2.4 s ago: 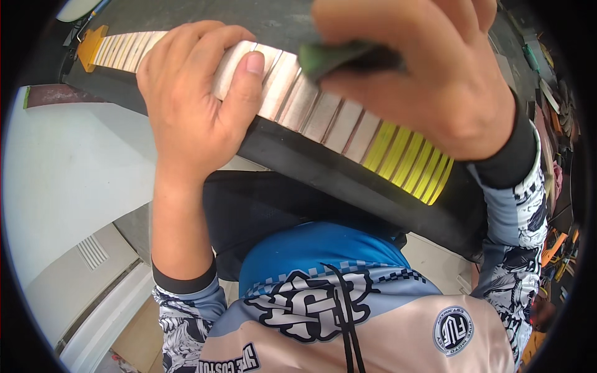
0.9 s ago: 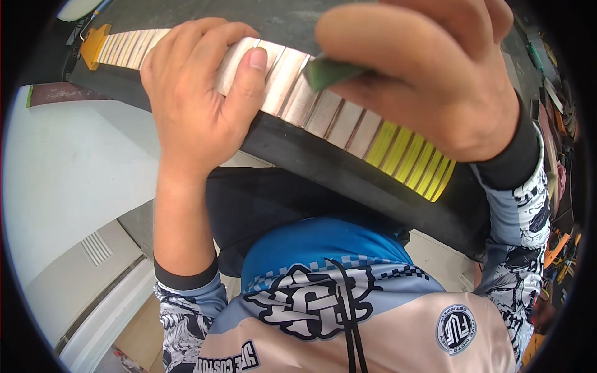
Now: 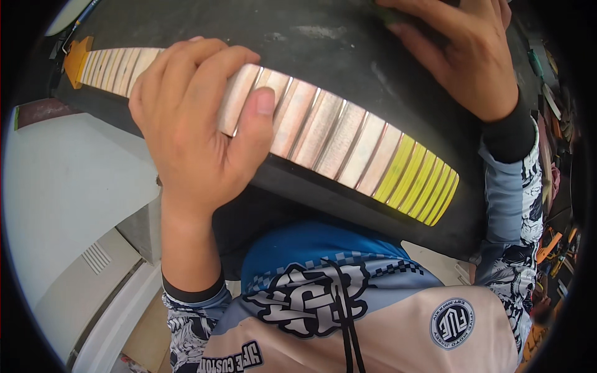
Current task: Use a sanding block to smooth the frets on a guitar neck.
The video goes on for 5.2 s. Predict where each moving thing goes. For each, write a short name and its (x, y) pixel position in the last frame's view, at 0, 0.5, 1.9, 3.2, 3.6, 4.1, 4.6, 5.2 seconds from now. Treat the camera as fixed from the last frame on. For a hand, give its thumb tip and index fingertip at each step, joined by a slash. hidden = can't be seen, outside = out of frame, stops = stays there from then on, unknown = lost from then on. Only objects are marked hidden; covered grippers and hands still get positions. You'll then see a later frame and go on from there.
thin green sanding sponge: (396, 13) (408, 13) hidden outside stops
thick gray and yellow sanding block: hidden hidden outside (431, 49) (395, 107) (392, 85) (387, 63) (412, 43)
left hand: (254, 91)/(245, 57) (259, 100)/(253, 59) (317, 243)/(248, 149) (327, 23)/(264, 26) (309, 28)/(241, 44) (278, 30)/(224, 51) (287, 22)/(228, 38) (288, 19)/(226, 43)
right hand: (416, 23)/(402, 3) (424, 35)/outside (398, 4)/outside (396, 75)/outside (363, 100)/(323, 7) (346, 98)/outside (352, 101)/outside (371, 80)/outside

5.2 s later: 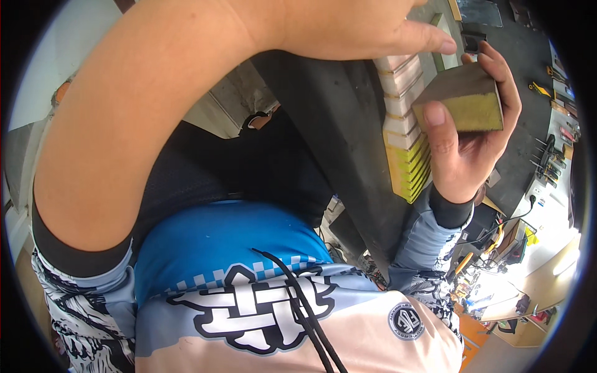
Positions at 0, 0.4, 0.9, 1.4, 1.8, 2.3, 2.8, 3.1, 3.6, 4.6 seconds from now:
thick gray and yellow sanding block: (460, 100) (459, 96) (486, 99) (490, 105) (489, 117) (498, 123) (506, 152) (509, 164) (516, 132) (440, 109)
left hand: (430, 42)/(365, 1) (426, 36)/outside (383, 33)/outside (378, 26)/outside (385, 33)/(366, 1) (380, 33)/(359, 0) (381, 36)/(368, 6) (387, 31)/(371, 5) (388, 32)/(369, 7) (416, 46)/(372, 7)
right hand: (431, 99)/(492, 56) (418, 104)/(485, 48) (529, 129)/(506, 79) (533, 139)/(515, 82) (534, 152)/(521, 88) (537, 151)/(525, 91) (430, 186)/(553, 142) (419, 193)/(565, 168) (535, 168)/(520, 93) (401, 114)/(472, 75)

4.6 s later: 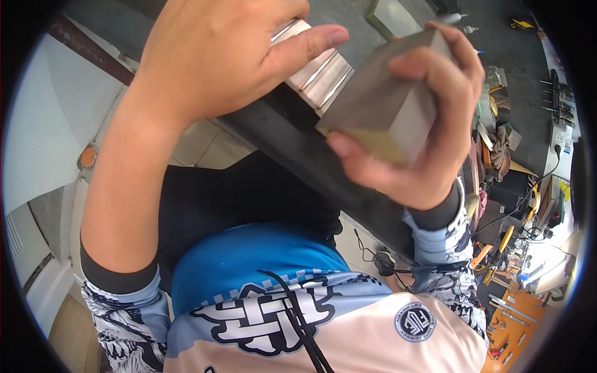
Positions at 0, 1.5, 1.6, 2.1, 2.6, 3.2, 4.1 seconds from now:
thick gray and yellow sanding block: (388, 98) (401, 83) (396, 81) (398, 80) (382, 79) (355, 90) (389, 59)
left hand: (337, 46)/(287, 28) (350, 43)/(296, 26) (342, 35)/(290, 23) (351, 39)/(296, 26) (339, 41)/(283, 31) (334, 42)/(276, 33) (341, 53)/(283, 39)
right hand: (356, 116)/(404, 45) (355, 106)/(400, 30) (355, 102)/(398, 25) (376, 91)/(411, 20) (351, 103)/(379, 27) (324, 152)/(355, 18) (369, 78)/outside

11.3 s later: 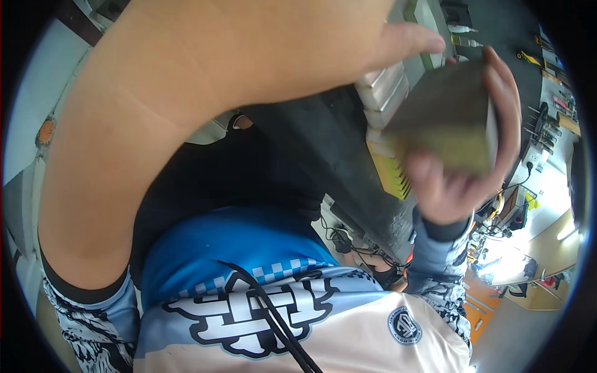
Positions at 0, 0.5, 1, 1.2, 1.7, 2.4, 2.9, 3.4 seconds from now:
thick gray and yellow sanding block: (443, 119) (470, 90) (448, 104) (449, 88) (417, 52) (428, 71) (419, 90) (442, 53)
right hand: (400, 151)/(497, 63) (456, 108)/(495, 51) (422, 123)/(498, 59) (418, 94)/(483, 47) (394, 35)/(449, 19) (367, 118)/(444, 30) (359, 133)/(421, 45) (409, 56)/(459, 25)

